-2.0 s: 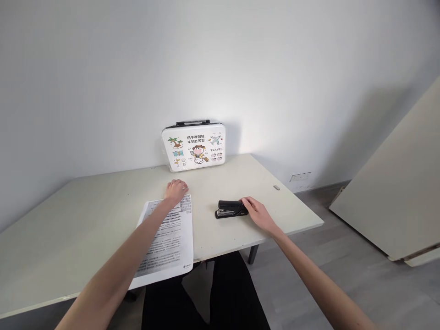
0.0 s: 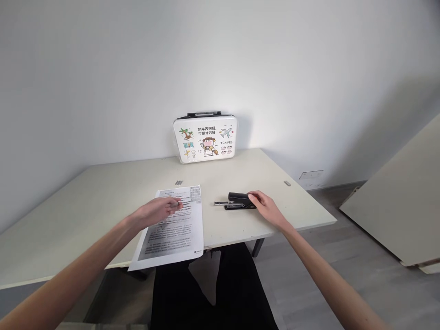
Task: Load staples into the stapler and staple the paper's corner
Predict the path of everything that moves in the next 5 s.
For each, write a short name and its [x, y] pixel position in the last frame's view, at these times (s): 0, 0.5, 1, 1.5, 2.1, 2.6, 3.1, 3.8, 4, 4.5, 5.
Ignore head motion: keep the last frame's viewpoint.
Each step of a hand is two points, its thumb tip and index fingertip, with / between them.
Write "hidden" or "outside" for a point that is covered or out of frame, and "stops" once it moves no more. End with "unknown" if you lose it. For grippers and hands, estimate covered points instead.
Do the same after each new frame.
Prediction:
printed paper sheets: [171, 225] [171, 225] [171, 225] [171, 225] [171, 225] [171, 225] [171, 225] [171, 225] [171, 225] [176, 220] [198, 228]
strip of staples: [175, 205] [186, 207] [212, 201] [219, 201] [220, 202] [220, 202] [219, 204] hidden hidden hidden hidden
left hand: [182, 202]/[182, 205] [196, 211]/[198, 205] [217, 204]/[220, 200] [218, 205]/[222, 201] [220, 205]/[222, 201] [220, 205]/[222, 202] [220, 209]/[220, 203] [235, 212]/[227, 208] [236, 211]/[224, 207] [194, 262]/[198, 222] [216, 254]/[223, 232]
right hand: [250, 195]/[247, 197] [249, 195]/[247, 198] [250, 195]/[247, 199] [250, 194]/[247, 199] [251, 194]/[248, 199] [251, 195]/[248, 199] [251, 195]/[248, 199] [248, 202]/[246, 198] [249, 202]/[246, 197] [248, 204]/[246, 200] [246, 205]/[244, 201]

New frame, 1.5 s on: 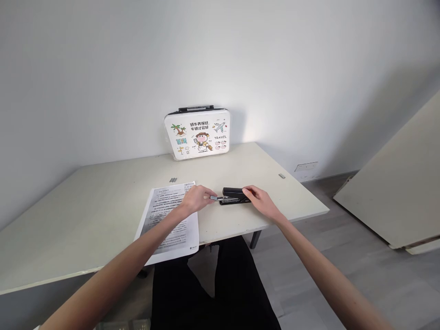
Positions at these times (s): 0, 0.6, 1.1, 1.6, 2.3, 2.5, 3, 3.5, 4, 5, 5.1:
printed paper sheets: [169, 220] [169, 220] [169, 220] [169, 220] [169, 220] [169, 220] [170, 218] [191, 226] [197, 229] [201, 230] [201, 231]
left hand: [213, 201]/[217, 197] [214, 201]/[217, 197] [214, 201]/[216, 198] [215, 205]/[215, 199] [230, 208]/[222, 204] [230, 207]/[219, 203] [190, 259]/[193, 220] [210, 250]/[217, 228] [217, 251]/[221, 225] [224, 226]/[231, 214] [224, 226]/[231, 214]
right hand: [244, 189]/[242, 194] [245, 189]/[242, 194] [244, 189]/[242, 194] [244, 189]/[242, 194] [242, 197]/[240, 193] [243, 197]/[240, 192] [242, 199]/[240, 195] [240, 200]/[239, 196] [240, 187]/[235, 189] [211, 187]/[216, 194] [211, 187]/[216, 195]

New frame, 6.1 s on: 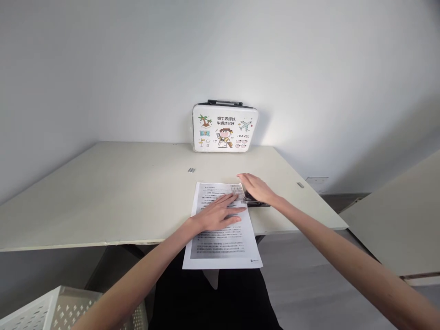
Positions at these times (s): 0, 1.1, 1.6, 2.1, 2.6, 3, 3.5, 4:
black stapler: [255, 198] [268, 192] [287, 185] [298, 195] [285, 202] [221, 194] [215, 195] [216, 194]
printed paper sheets: [221, 222] [226, 216] [253, 203] [273, 184] [277, 186] stops
left hand: [240, 221]/[246, 210] [204, 228]/[212, 207] [238, 212]/[236, 197] [268, 191]/[261, 182] [235, 200]/[234, 187] [194, 194]/[194, 188] [191, 195]/[189, 189] [182, 190]/[184, 188]
right hand: [241, 179]/[235, 180] [277, 198]/[272, 198] [293, 194]/[286, 200] [305, 204]/[306, 202] [289, 211]/[290, 207] [228, 199]/[229, 196] [230, 191]/[224, 194] [222, 200]/[223, 194]

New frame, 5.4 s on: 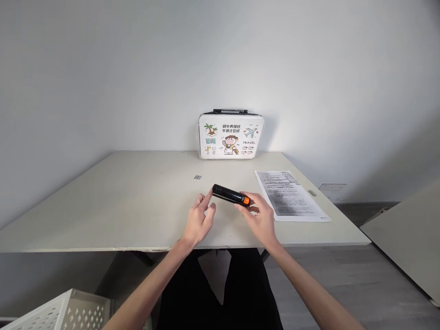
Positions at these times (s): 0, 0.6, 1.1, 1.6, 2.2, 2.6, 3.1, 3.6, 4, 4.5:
black stapler: [231, 196] [188, 183] [186, 175] stops
printed paper sheets: [287, 194] [287, 194] [287, 194] [287, 194] [287, 194] [287, 194] [286, 192] [272, 200] [243, 214] [207, 233]
strip of staples: hidden hidden [192, 209] [256, 194] [297, 196] [319, 197] stops
left hand: [212, 203]/[216, 193] [180, 202]/[179, 200] [187, 198]/[195, 192] [220, 189]/[229, 192] [193, 202]/[193, 204] [188, 201]/[189, 204] [186, 200]/[188, 203] [187, 201]/[188, 203] [188, 202]/[189, 204] [195, 208]/[195, 201]
right hand: [238, 204]/[239, 195] [192, 186]/[195, 182] [196, 206]/[194, 195] [257, 198]/[256, 192] [318, 197]/[317, 193] [321, 203]/[323, 196] [316, 208]/[311, 201] [302, 216]/[293, 214] [275, 217]/[267, 207] [234, 234]/[228, 220]

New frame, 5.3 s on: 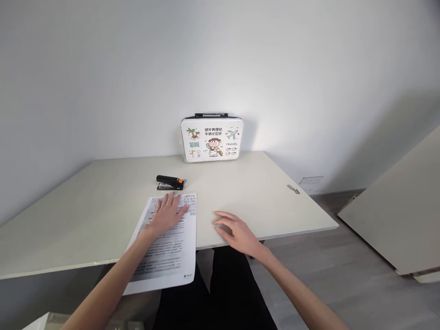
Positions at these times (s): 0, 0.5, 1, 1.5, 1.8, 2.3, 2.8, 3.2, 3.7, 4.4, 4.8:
printed paper sheets: [167, 238] [167, 225] [161, 227] stops
left hand: [186, 205]/[181, 196] [186, 198]/[182, 190] [152, 208]/[153, 197] [141, 217]/[142, 204] [140, 217]/[142, 205] [141, 216]/[141, 205] [142, 216]/[140, 206] [142, 217]/[140, 207] [142, 217]/[140, 207] [140, 221]/[139, 210] [138, 222]/[139, 213]
right hand: [218, 228]/[212, 225] [219, 229]/[212, 226] [229, 226]/[221, 221] [240, 217]/[233, 213] [240, 217]/[233, 213] [241, 218]/[234, 214] [242, 219]/[236, 215] [242, 220]/[235, 215] [230, 212]/[223, 207] [175, 191]/[169, 181] [173, 189]/[172, 182]

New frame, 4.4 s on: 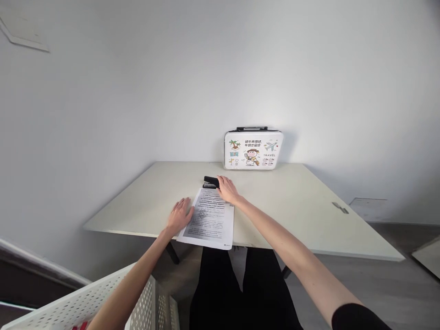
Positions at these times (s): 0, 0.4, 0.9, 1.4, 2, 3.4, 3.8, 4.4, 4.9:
black stapler: [212, 182] [212, 184] [271, 207] [276, 210] [277, 209] stops
left hand: [192, 209]/[191, 200] [191, 209]/[191, 203] [191, 207]/[191, 201] [192, 206]/[192, 200] [196, 207]/[192, 197] [271, 210]/[267, 206] [263, 208]/[259, 207] [235, 188]/[232, 182] [229, 182]/[231, 180]
right hand: [218, 190]/[214, 181] [217, 187]/[217, 182] [274, 208]/[272, 201] [280, 212]/[278, 203] [280, 211]/[280, 205] [298, 200]/[291, 200] [294, 201]/[290, 202] stops

